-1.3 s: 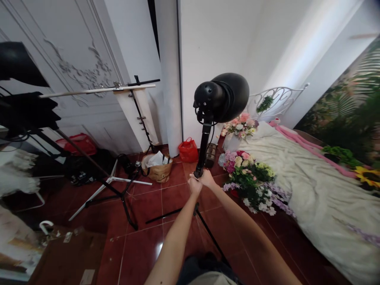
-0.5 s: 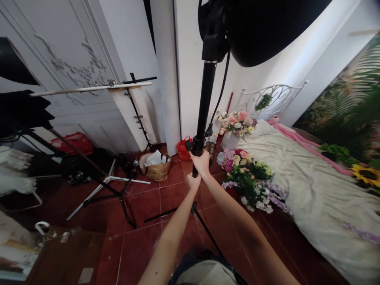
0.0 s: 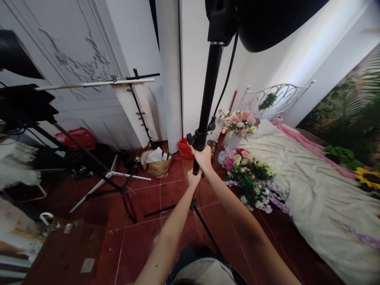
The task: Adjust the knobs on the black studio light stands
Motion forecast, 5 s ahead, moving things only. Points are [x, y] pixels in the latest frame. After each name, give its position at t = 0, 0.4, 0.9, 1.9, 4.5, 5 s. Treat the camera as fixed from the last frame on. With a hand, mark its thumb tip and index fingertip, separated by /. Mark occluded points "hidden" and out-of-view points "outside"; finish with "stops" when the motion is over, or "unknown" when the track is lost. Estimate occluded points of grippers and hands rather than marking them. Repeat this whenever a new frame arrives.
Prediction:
black light stand with dome reflector lamp: [201, 136] [204, 138] [205, 141] [202, 140] [221, 176] hidden
right hand: [190, 145]/[193, 145] [208, 175]/[204, 171] [206, 173]/[203, 174] unknown

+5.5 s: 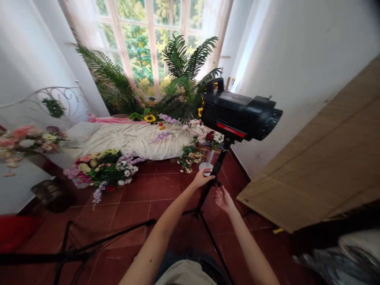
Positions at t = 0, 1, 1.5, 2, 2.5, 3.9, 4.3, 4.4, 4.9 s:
black light stand with ZHEYU studio light: [218, 163] [219, 159] [221, 158] [223, 154] [229, 141] [228, 140] stops
left hand: [215, 177]/[212, 170] [221, 171]/[219, 174] unknown
right hand: [222, 186]/[217, 191] [224, 183]/[224, 186] [214, 167]/[220, 161] [215, 160]/[218, 160] [219, 141]/[224, 142] [233, 153]/[232, 150] [225, 181]/[224, 191] [225, 180]/[224, 190] [213, 188]/[213, 194]

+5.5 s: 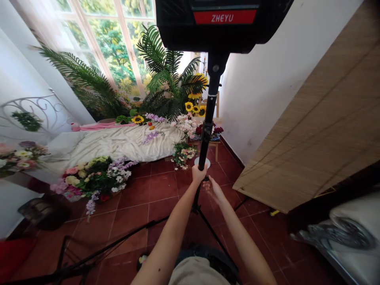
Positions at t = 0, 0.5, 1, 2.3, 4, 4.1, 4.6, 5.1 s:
black light stand with dome reflector lamp: [50, 276] [50, 276] [50, 276] [50, 276] [50, 276] [50, 276] outside outside
left hand: [207, 165]/[205, 170] [207, 165]/[205, 171] [208, 169]/[203, 165] [174, 221]/[175, 224] outside outside outside outside

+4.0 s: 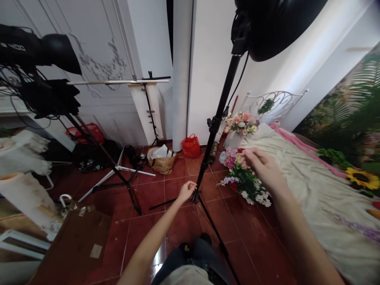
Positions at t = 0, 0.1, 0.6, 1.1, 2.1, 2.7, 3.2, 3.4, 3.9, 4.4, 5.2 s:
black light stand with dome reflector lamp: [216, 123] [216, 123] [214, 126] [210, 130] [209, 130] [209, 130] [210, 130] [210, 131] [210, 131] [210, 131] [213, 125]
left hand: [196, 185]/[196, 186] [197, 180]/[197, 180] [213, 154]/[209, 149] [214, 150]/[211, 155] [212, 151]/[210, 156] [211, 151]/[210, 156] [211, 151]/[210, 156] [211, 151]/[210, 156] [211, 151]/[210, 156] [212, 151]/[210, 156] [215, 156]/[210, 155]
right hand: [244, 155]/[237, 155] [230, 154]/[227, 157] [215, 158]/[212, 161] [211, 156]/[210, 162] [212, 155]/[211, 160] [211, 158]/[215, 160] [209, 156]/[213, 158] [210, 156]/[214, 160] [213, 161]/[214, 162] [220, 163]/[215, 163] [212, 123]/[215, 121]

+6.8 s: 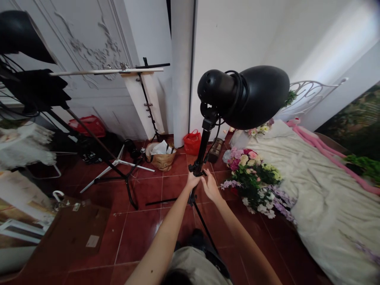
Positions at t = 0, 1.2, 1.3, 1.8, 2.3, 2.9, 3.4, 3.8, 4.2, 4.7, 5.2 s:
left hand: [204, 176]/[201, 172] [205, 177]/[202, 174] [206, 178]/[203, 173] [207, 178]/[203, 174] [204, 180]/[201, 177] [202, 182]/[200, 175] [183, 236]/[182, 238] [200, 282]/[199, 282] outside unknown
right hand: [204, 179]/[205, 170] [207, 172]/[205, 172] [207, 176]/[205, 171] [207, 177]/[204, 171] [206, 174]/[205, 175] [204, 170]/[206, 177] [203, 229]/[202, 227] outside outside unknown

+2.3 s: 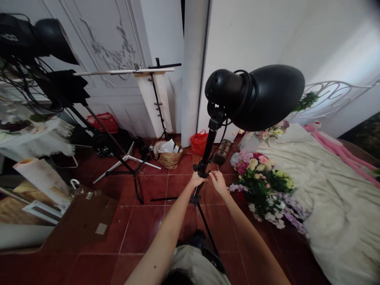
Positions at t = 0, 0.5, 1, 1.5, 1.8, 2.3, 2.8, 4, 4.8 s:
left hand: [208, 180]/[206, 176] [206, 182]/[205, 175] [184, 232]/[183, 235] [198, 279]/[197, 279] outside unknown
right hand: [211, 174]/[209, 175] [208, 170]/[210, 177] [204, 228]/[203, 226] outside outside unknown

